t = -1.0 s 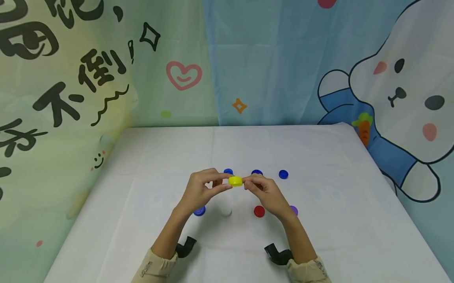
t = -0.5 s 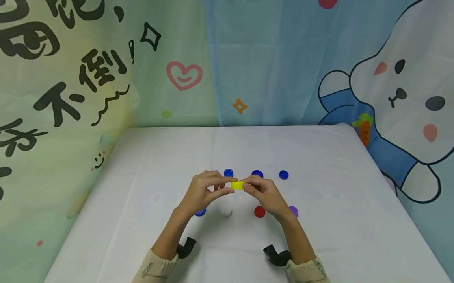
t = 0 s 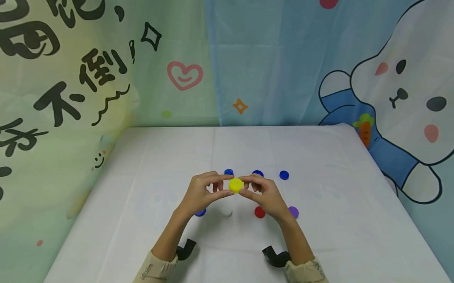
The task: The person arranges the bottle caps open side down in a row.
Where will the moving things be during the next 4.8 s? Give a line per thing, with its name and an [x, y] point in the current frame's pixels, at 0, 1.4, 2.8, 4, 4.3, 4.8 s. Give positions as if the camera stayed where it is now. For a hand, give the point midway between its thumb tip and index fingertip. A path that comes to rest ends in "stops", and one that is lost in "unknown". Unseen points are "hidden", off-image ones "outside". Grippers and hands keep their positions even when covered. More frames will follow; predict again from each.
yellow bottle cap: [236, 186] [205, 172] stops
small blue bottle cap: [229, 172] hidden [228, 173] [243, 183] [245, 185] [247, 187]
left hand: [237, 185] [210, 171] [231, 174] [244, 183] [245, 180] [248, 187]
right hand: [244, 186] [214, 170] [235, 173] [252, 183] [254, 185] [255, 188]

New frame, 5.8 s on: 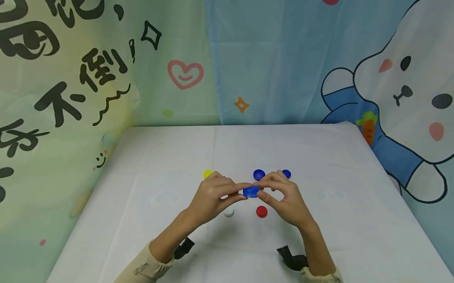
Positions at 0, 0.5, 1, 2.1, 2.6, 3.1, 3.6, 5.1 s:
small blue bottle cap: [251, 192] [250, 186] [244, 172] [231, 174] stops
large dark blue bottle cap: [259, 175] [259, 175] [259, 175] [259, 175] [259, 175] [261, 176] [269, 168] [269, 181]
left hand: [253, 192] [252, 186] [247, 173] [234, 176] [253, 168] [261, 175] [269, 167] [265, 180]
right hand: [261, 189] [259, 186] [252, 172] [238, 175] [261, 165] [265, 175] [272, 167] [272, 182]

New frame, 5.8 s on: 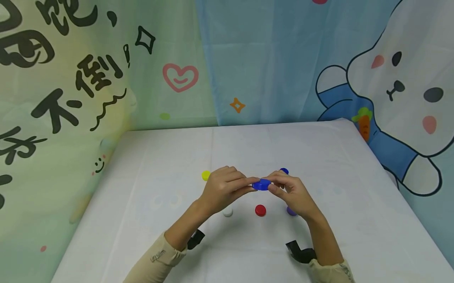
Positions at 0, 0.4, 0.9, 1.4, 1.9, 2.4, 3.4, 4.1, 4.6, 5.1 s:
large dark blue bottle cap: [262, 185] [262, 182] [262, 169] [258, 167] [258, 177] [258, 180] stops
left hand: [261, 184] [261, 181] [262, 169] [262, 167] [258, 178] [264, 172] [285, 175] [288, 174] [292, 166] [281, 176]
right hand: [268, 183] [270, 182] [270, 169] [266, 167] [265, 177] [273, 169] [289, 174] [291, 173] [297, 167] [290, 180]

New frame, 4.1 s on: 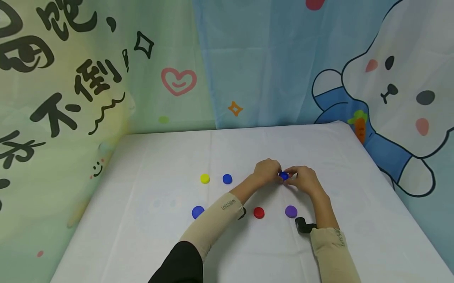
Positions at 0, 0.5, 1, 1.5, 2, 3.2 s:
small dark blue bottle cap: [284, 176] [288, 168] [282, 181] [279, 183] [274, 182] [286, 169]
left hand: [285, 176] [289, 168] [278, 177] [277, 182] [274, 182] [287, 168]
right hand: [289, 175] [294, 169] [287, 182] [284, 184] [281, 183] [294, 169]

